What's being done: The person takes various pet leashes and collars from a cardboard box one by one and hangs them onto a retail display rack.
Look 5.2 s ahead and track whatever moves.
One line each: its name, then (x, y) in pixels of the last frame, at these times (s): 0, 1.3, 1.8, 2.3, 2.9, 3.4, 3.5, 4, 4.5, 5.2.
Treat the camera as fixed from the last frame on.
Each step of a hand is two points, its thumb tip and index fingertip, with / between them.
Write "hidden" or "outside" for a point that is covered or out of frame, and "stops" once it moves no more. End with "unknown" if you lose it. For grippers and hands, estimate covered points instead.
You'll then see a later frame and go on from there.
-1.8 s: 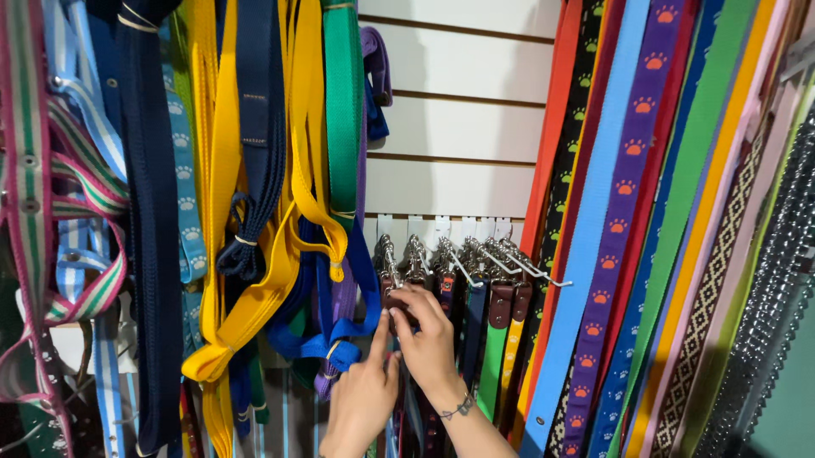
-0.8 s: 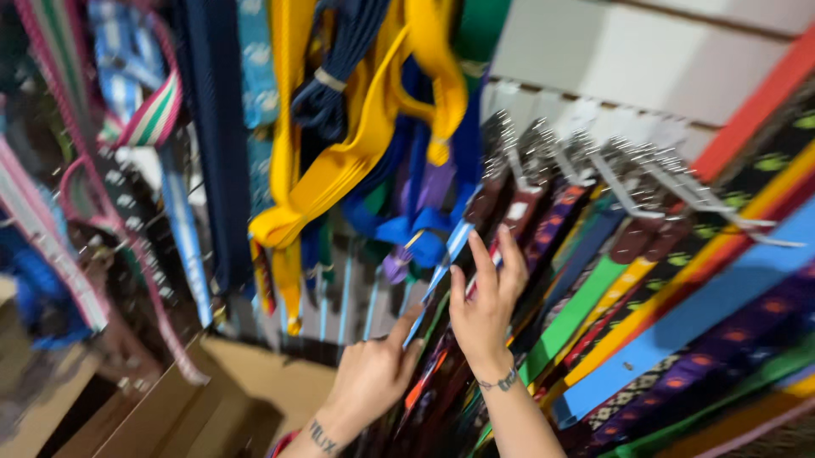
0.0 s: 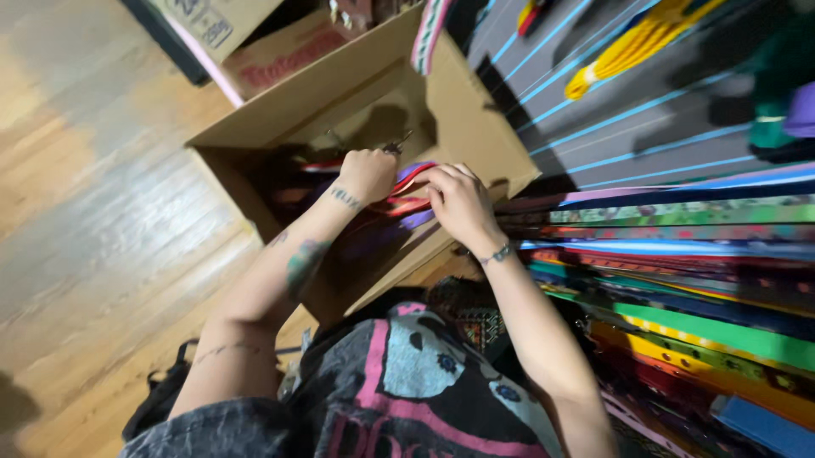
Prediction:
plain purple leash: (414, 219) (418, 196) (421, 179) (414, 157) (424, 173) (424, 217) (419, 207) (385, 212) (384, 212) (418, 214)
left hand: (387, 171)/(384, 173) (417, 165)/(423, 164) (428, 170)/(429, 180) (402, 131)/(419, 129) (415, 167)/(424, 171) (421, 207)/(421, 218) (412, 199)/(412, 213) (403, 141)/(406, 180) (418, 185)/(424, 170) (507, 241)/(539, 198)
right hand: (429, 190)/(416, 180) (419, 196)/(424, 203) (434, 193)/(437, 190) (423, 215)/(414, 208) (464, 138)/(461, 145) (433, 164)/(424, 155) (428, 167)/(421, 156) (400, 217)/(382, 227) (437, 177)/(434, 170) (541, 194)/(562, 171)

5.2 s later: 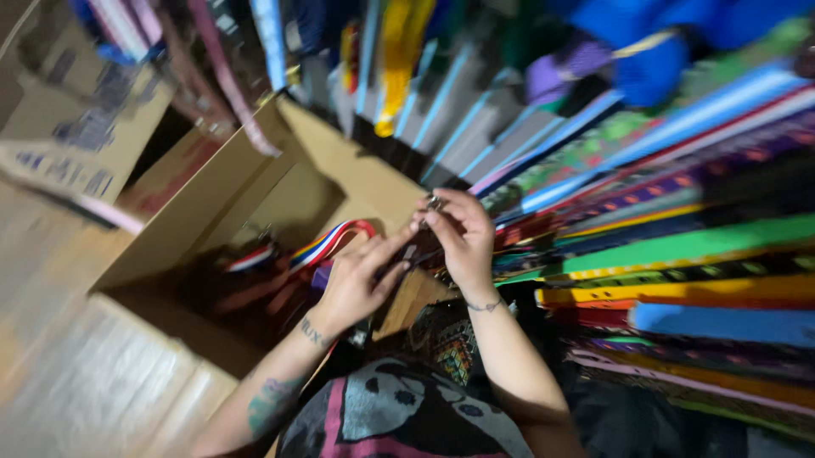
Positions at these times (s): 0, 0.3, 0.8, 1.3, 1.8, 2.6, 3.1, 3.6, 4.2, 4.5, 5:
plain purple leash: (329, 274) (380, 252) (516, 290) (646, 225) (663, 193) (578, 184) (585, 195) (560, 230) stops
salmon orange leash: (200, 307) (200, 307) (200, 307) (200, 307) (200, 307) (200, 307) (200, 307) (200, 307) (200, 307) (200, 307) (280, 282)
left hand: (412, 264)/(417, 219) (503, 274)/(529, 244) (669, 281)/(722, 244) outside outside (784, 111)/outside (767, 126)/outside (539, 249)/(572, 223) (306, 254)/(302, 248) (300, 273)/(291, 274) (284, 284)/(277, 277)
right hand: (426, 213)/(434, 188) (541, 225)/(560, 200) (759, 232)/outside outside outside outside outside (587, 180)/(636, 153) (354, 232)/(336, 218) (322, 265)/(310, 260) (327, 265)/(316, 260)

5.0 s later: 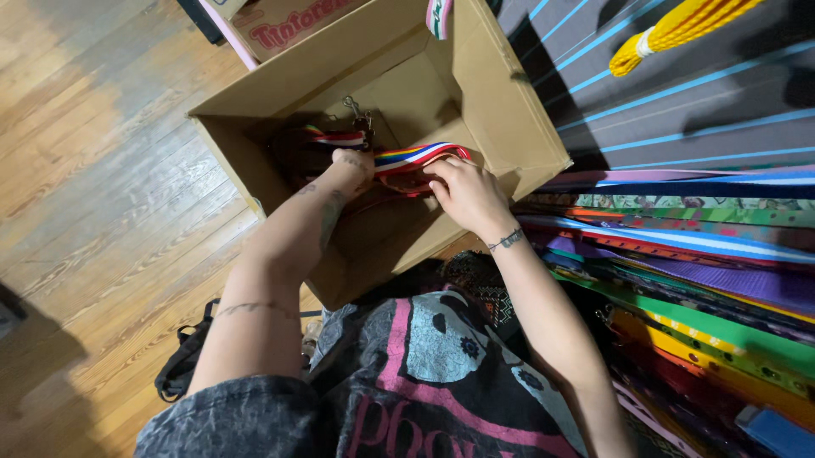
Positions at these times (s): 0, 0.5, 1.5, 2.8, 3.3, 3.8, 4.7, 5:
salmon orange leash: (388, 186) (392, 189) (455, 164) (461, 132) (464, 137) (441, 134) (420, 146) (554, 209)
left hand: (371, 176)/(365, 165) (437, 187)/(434, 191) (442, 147)/(445, 151) (457, 114)/(454, 121) (442, 188)/(428, 196) (437, 148)/(433, 142) (487, 188)/(490, 175) (572, 247)/(555, 218)
right hand: (435, 184)/(426, 173) (421, 202)/(434, 178) (434, 165)/(449, 131) (466, 169)/(468, 175) (483, 143)/(479, 152) (463, 155)/(471, 140) (497, 174)/(496, 170) (587, 208)/(586, 202)

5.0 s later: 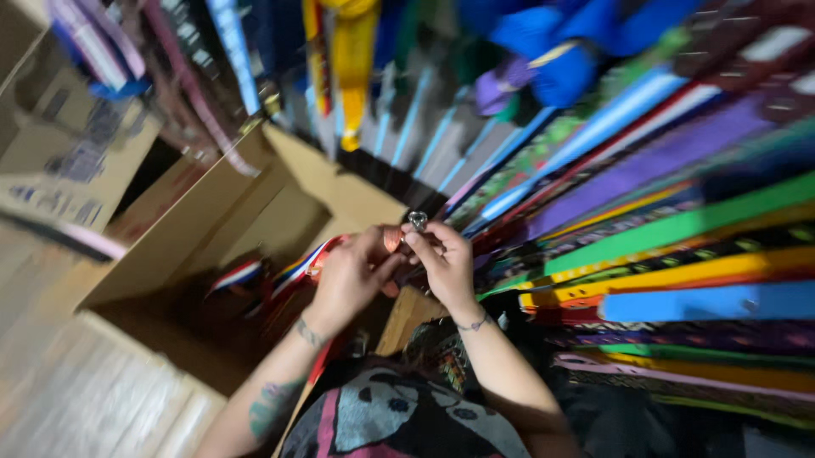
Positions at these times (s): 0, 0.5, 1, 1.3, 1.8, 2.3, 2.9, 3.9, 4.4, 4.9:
salmon orange leash: (388, 248) (480, 239) (618, 257) (676, 219) (682, 199) (637, 191) (595, 205) (550, 263) stops
left hand: (414, 267)/(394, 254) (579, 300)/(603, 247) (808, 278)/outside outside outside (814, 160)/outside (752, 146)/outside (307, 262)/(290, 266) (301, 290)/(297, 293) (299, 302)/(288, 297)
right hand: (408, 236)/(406, 233) (597, 252)/(615, 236) outside outside outside outside (785, 153)/outside (368, 250)/(358, 238) (320, 288)/(307, 282) (329, 288)/(323, 282)

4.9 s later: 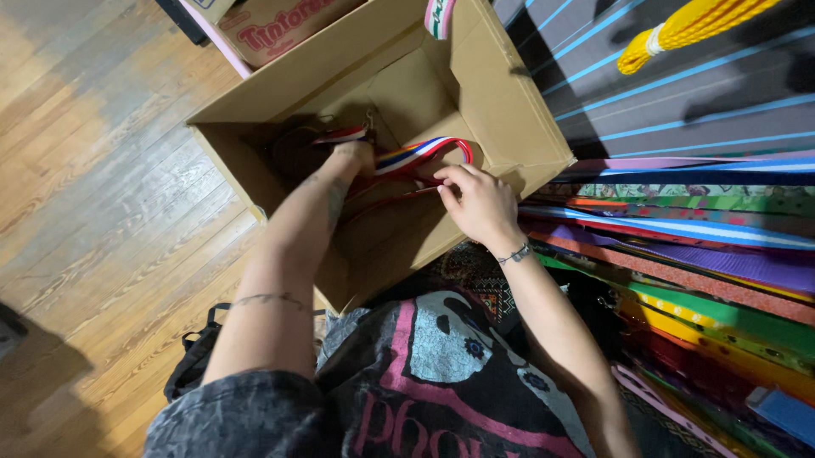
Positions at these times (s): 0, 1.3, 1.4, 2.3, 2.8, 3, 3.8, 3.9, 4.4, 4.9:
red leash with blue paw prints: (369, 186) (486, 166) (484, 165) (521, 132) (505, 115) (517, 135) (594, 174) (625, 190) (784, 444) outside
left hand: (383, 172)/(373, 161) (430, 170)/(420, 116) (427, 160)/(415, 141) (409, 168)/(434, 136) (425, 141)/(422, 113) (430, 185)/(461, 149) (566, 246)/(557, 232) (600, 260)/(586, 245) outside outside
right hand: (441, 189)/(437, 179) (550, 134)/(510, 150) (544, 136)/(506, 151) (476, 127)/(467, 147) (510, 104)/(486, 125) (490, 104)/(471, 126) (553, 227)/(573, 208) (598, 243)/(610, 231) outside outside

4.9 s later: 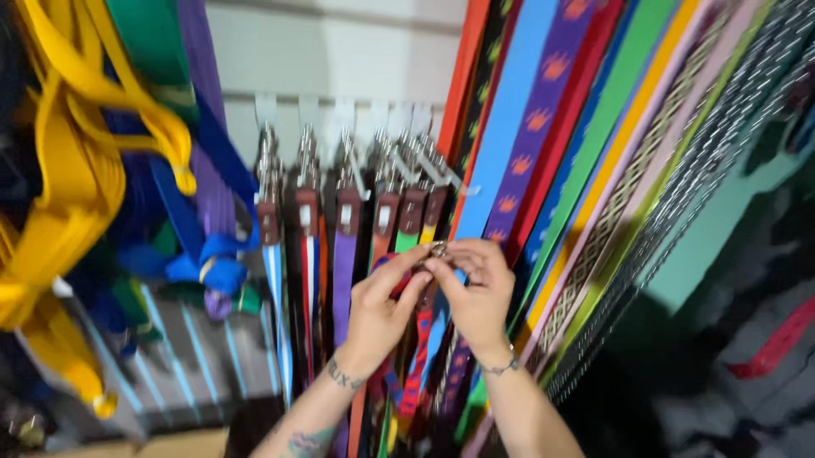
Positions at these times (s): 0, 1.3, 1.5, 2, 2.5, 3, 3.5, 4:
red leash with blue paw prints: (418, 356) (412, 294) (406, 329) (360, 404) stops
left hand: (429, 276)/(430, 250) (403, 230)/(408, 197) (397, 232)/(403, 191) (341, 326)/(343, 287) outside outside outside outside
right hand: (430, 261)/(453, 245) (422, 233)/(418, 206) (420, 231)/(410, 203) (349, 320)/(347, 306) outside outside outside outside

